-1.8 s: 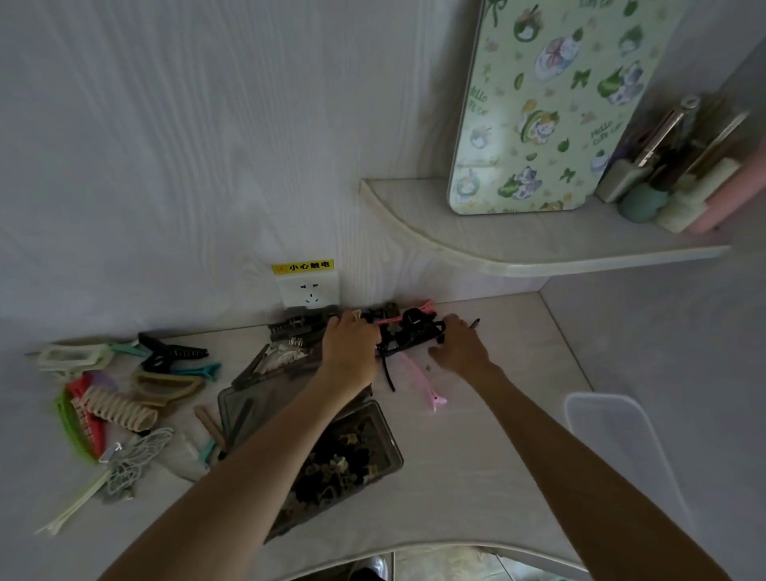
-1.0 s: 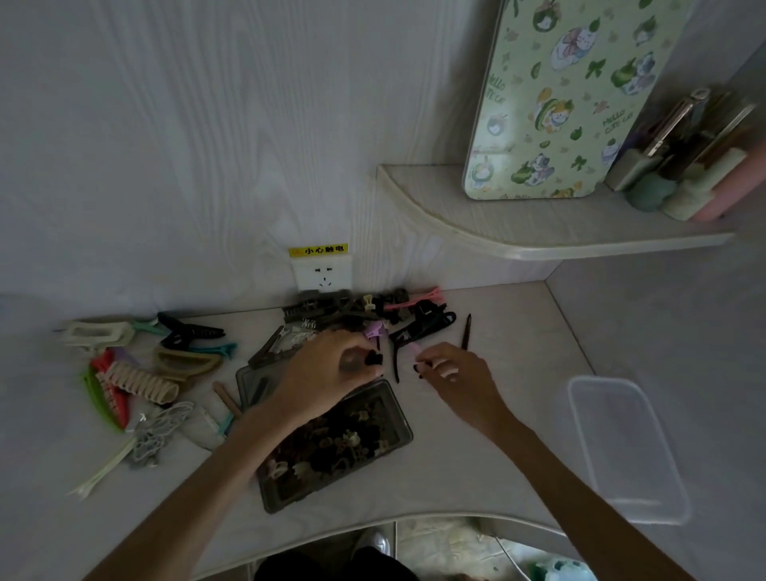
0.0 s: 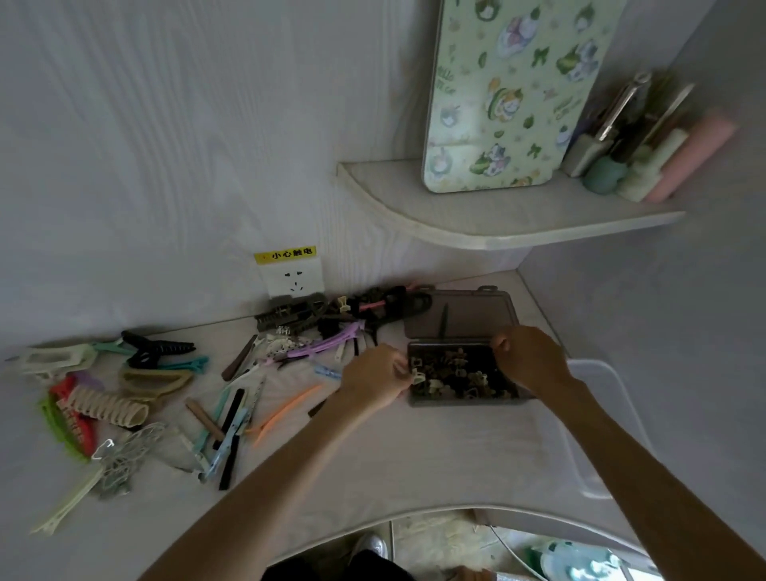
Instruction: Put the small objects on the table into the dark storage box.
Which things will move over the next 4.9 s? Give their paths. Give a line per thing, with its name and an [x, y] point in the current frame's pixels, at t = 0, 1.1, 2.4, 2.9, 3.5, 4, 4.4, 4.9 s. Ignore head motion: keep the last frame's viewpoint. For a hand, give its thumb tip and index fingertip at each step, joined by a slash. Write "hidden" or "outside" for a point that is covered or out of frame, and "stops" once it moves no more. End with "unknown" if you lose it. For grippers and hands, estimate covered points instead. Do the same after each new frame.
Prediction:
bundled black cable: [395, 304] [327, 364] [332, 426] stops
small black claw clip: hidden hidden [356, 353] [356, 353] [356, 353] [350, 357] [420, 344] hidden
small black claw clip: hidden hidden [314, 373] [314, 373] [314, 373] [314, 373] [321, 362] [424, 346]
small black claw clip: hidden hidden [304, 340] [351, 320] hidden hidden hidden hidden
left hand: [411, 371]/[407, 375] [320, 329]/[328, 297] [297, 342]/[299, 340] [363, 330]/[356, 317] [335, 344]/[341, 330] [301, 394]/[298, 364] [326, 367]/[329, 353] [436, 348]/[434, 338]
right hand: [503, 344]/[496, 358] [356, 329]/[335, 323] [338, 319]/[335, 307] [447, 329]/[443, 318] [459, 356]/[442, 346] [356, 367]/[350, 350] [409, 348]/[401, 338] [482, 355]/[475, 342]

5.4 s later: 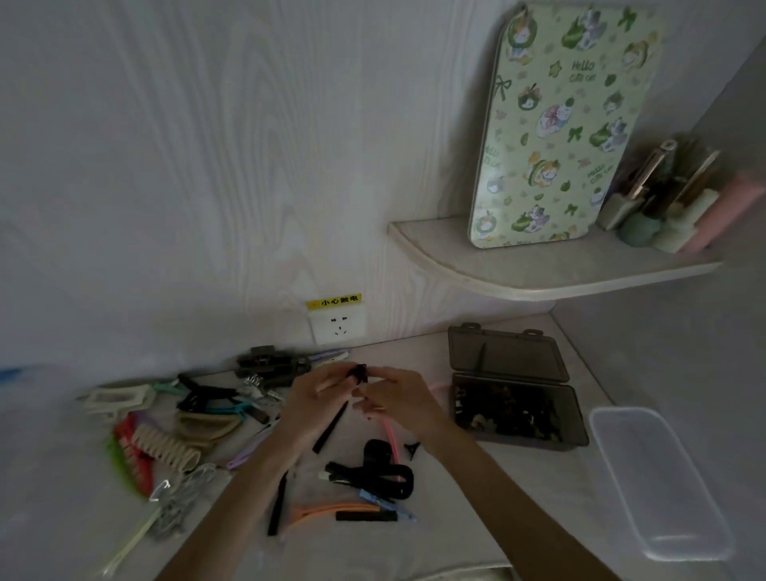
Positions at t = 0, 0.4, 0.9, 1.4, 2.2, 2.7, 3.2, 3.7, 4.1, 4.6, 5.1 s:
bundled black cable: [373, 474] [373, 474] [373, 474] [373, 474] [373, 474] [373, 474] [356, 455] [366, 412] stops
long purple hair clip: [261, 446] [261, 446] [261, 446] [261, 446] [261, 446] [261, 446] [261, 446] [271, 463] [284, 448] stops
small black claw clip: [304, 394] [304, 394] [304, 394] [304, 394] [304, 394] [304, 394] [304, 394] [303, 402] [303, 408] [319, 392] [396, 415]
small cream claw clip: hidden hidden hidden hidden [449, 377] [534, 403] [544, 408] stops
left hand: [355, 383]/[362, 372] [342, 362]/[345, 360] [401, 392]/[406, 384] [293, 403]/[299, 391] [437, 376]/[437, 360] [384, 413]/[402, 397] [249, 519]/[247, 485] [265, 475]/[276, 459] [209, 434]/[211, 406] [171, 406]/[185, 374] [351, 435]/[365, 423]
right hand: [358, 390]/[355, 379] [405, 390]/[397, 384] [485, 395]/[472, 392] [330, 389]/[312, 369] [445, 372]/[433, 362] [521, 412]/[504, 381] [365, 488]/[349, 445] [279, 427]/[251, 397] [289, 417]/[298, 405] [302, 404]/[306, 390] [379, 431]/[378, 415]

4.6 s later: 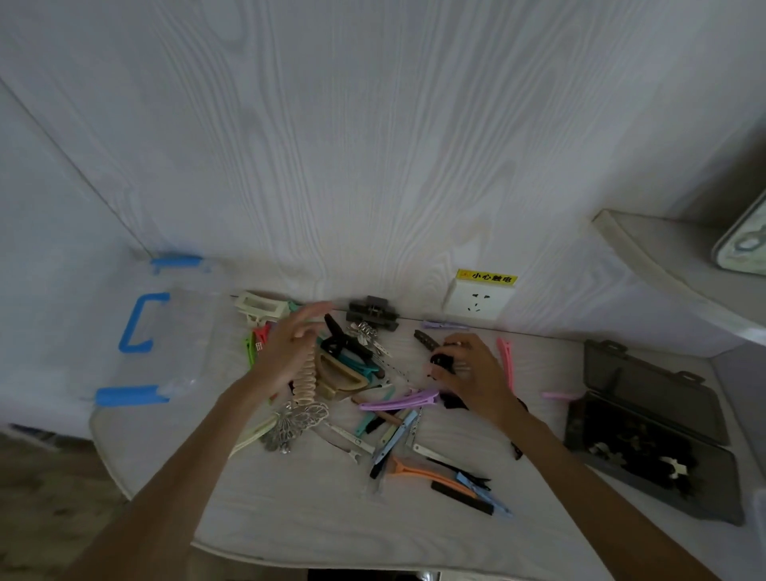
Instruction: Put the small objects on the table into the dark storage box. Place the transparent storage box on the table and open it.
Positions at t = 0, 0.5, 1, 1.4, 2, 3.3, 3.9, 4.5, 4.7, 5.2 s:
dark translucent storage box: [650, 455] [650, 455] [650, 455] [652, 445] [670, 439] [684, 441] stops
transparent hinged storage box: outside outside outside outside outside outside [655, 527] [670, 524] [660, 529] [628, 527]
slim black hair clip: [613, 380] [613, 380] [613, 380] [613, 380] [560, 371] [526, 375] stops
small black claw clip: [443, 362] [542, 422] hidden hidden hidden hidden hidden hidden hidden hidden
left hand: [316, 329]/[332, 305] [477, 416]/[489, 409] [546, 392]/[562, 381] [574, 385]/[590, 379] [529, 395]/[552, 382] [606, 409]/[598, 416] [633, 467]/[602, 418] [624, 578]/[630, 445] [671, 541]/[625, 458] [620, 486]/[579, 495]
right hand: [428, 368]/[431, 355] [509, 424]/[506, 406] [614, 484]/[622, 430] [636, 474]/[631, 431] [644, 477]/[648, 457] outside outside/[714, 504] [688, 556]/[645, 579] [689, 558]/outside [695, 554]/[682, 562]

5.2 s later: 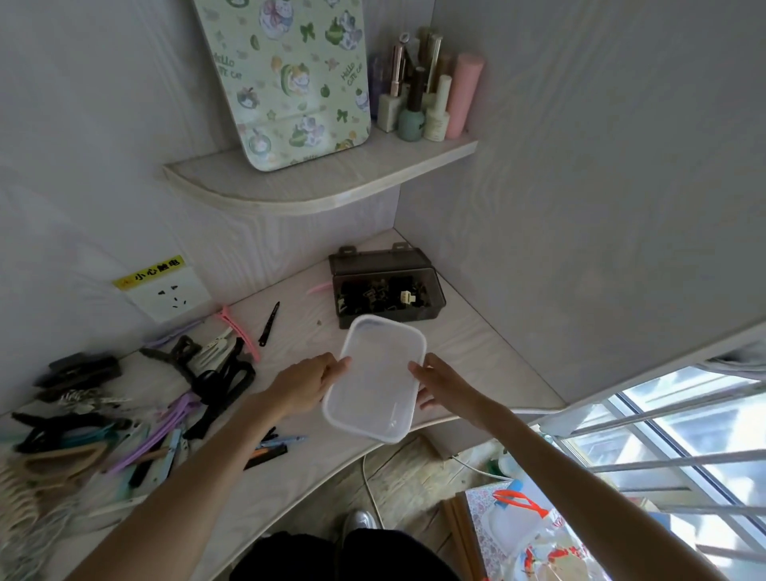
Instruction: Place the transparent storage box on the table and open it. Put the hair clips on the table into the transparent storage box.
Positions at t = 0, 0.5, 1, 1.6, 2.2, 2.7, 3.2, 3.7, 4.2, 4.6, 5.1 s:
transparent hinged storage box: [375, 377] [381, 375] [382, 375] [393, 380] [406, 352] [417, 359] stops
long coral pink hair clip: [241, 333] [241, 333] [241, 333] [241, 333] [241, 333] [241, 333] [241, 333] [241, 333] [249, 310] [335, 290] [393, 385]
pale pink hair clip: [320, 287] [320, 287] [320, 287] [320, 287] [320, 287] [288, 300] [255, 313] [265, 339] [320, 312] [397, 351] [397, 351]
slim black hair clip: [269, 323] [269, 323] [269, 323] [269, 323] [269, 323] [269, 323] [269, 323] [261, 353] [303, 321] [385, 355] [385, 355]
curved black hair clip: [299, 373] [299, 373] [299, 373] [299, 373] [299, 373] [299, 373] [289, 362] [228, 328] hidden hidden hidden
left hand: [348, 357]/[332, 384] [354, 361]/[324, 384] [391, 337]/[385, 360] [353, 396]/[348, 387] [380, 372]/[360, 334] [248, 361]/[254, 356] [268, 360]/[268, 358] [227, 332]/[224, 341] [244, 325]/[242, 340] [327, 309]/[328, 314] [397, 357]/[391, 322]
right hand: [407, 362]/[411, 372] [409, 357]/[409, 362] [383, 460]/[387, 341] [475, 325]/[479, 319] [431, 281]/[448, 251] [339, 312]/[332, 290] [267, 304]/[270, 301] [286, 347]/[289, 342] [319, 320]/[320, 323] [409, 357]/[401, 333] [418, 313]/[407, 319]

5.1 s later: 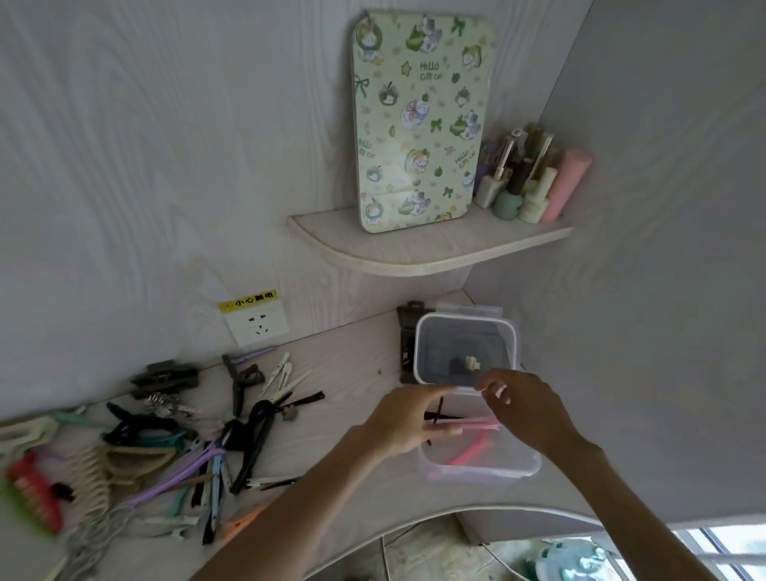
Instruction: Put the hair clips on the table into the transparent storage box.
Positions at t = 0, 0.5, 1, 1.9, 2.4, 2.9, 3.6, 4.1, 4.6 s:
small gray flower clip: [288, 413] [288, 413] [288, 413] [288, 413] [288, 413] [288, 413] [287, 415] [404, 344] hidden
slim white hair clip: [278, 371] [278, 371] [278, 371] [278, 371] [278, 371] [278, 371] [317, 381] [474, 401] [466, 422]
left hand: [460, 428]/[456, 389] [240, 457]/[254, 431] [259, 420]/[256, 398] [301, 395]/[301, 392] [456, 401]/[469, 386] [268, 433]/[280, 414] [288, 415]/[293, 402] [407, 345]/[402, 333] [334, 394]/[345, 375]
right hand: [487, 386]/[475, 389] [320, 403]/[288, 371] [311, 393]/[317, 391] [351, 389]/[353, 393] [495, 440]/[484, 410] [360, 386]/[347, 382] [330, 382]/[325, 381] [486, 409]/[477, 400] [437, 411]/[428, 401]

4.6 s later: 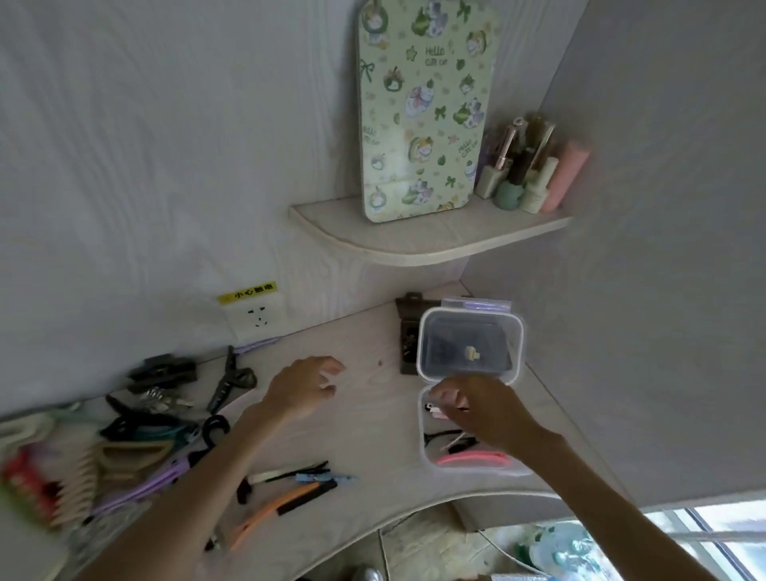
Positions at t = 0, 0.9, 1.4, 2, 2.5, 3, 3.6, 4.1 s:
long orange hair clip: [273, 507] [282, 474] [290, 465] [423, 419] [434, 436] stops
light blue hair clip: [324, 478] [302, 448] [328, 432] hidden hidden [452, 449] [452, 449] hidden
flat black hair clip: [306, 496] [306, 496] [306, 496] [306, 496] [306, 496] [306, 496] [305, 479] hidden
slim white hair clip: [467, 411] [453, 447] hidden hidden hidden hidden hidden hidden
slim white hair clip: [270, 474] [270, 474] [270, 474] [270, 474] [270, 474] [270, 474] [275, 457] [453, 413]
left hand: [334, 386]/[344, 368] [267, 476]/[271, 459] [270, 468]/[275, 452] [402, 430]/[403, 420] [334, 451]/[330, 412] [244, 467]/[260, 432] [249, 459]/[251, 447] [429, 432]/[432, 421]
right hand: [438, 400]/[429, 391] [307, 458]/[285, 440] [330, 438]/[315, 426] [463, 446]/[460, 400] [430, 468]/[434, 421] [307, 472]/[296, 438] [306, 445]/[308, 440] [478, 412]/[472, 416]

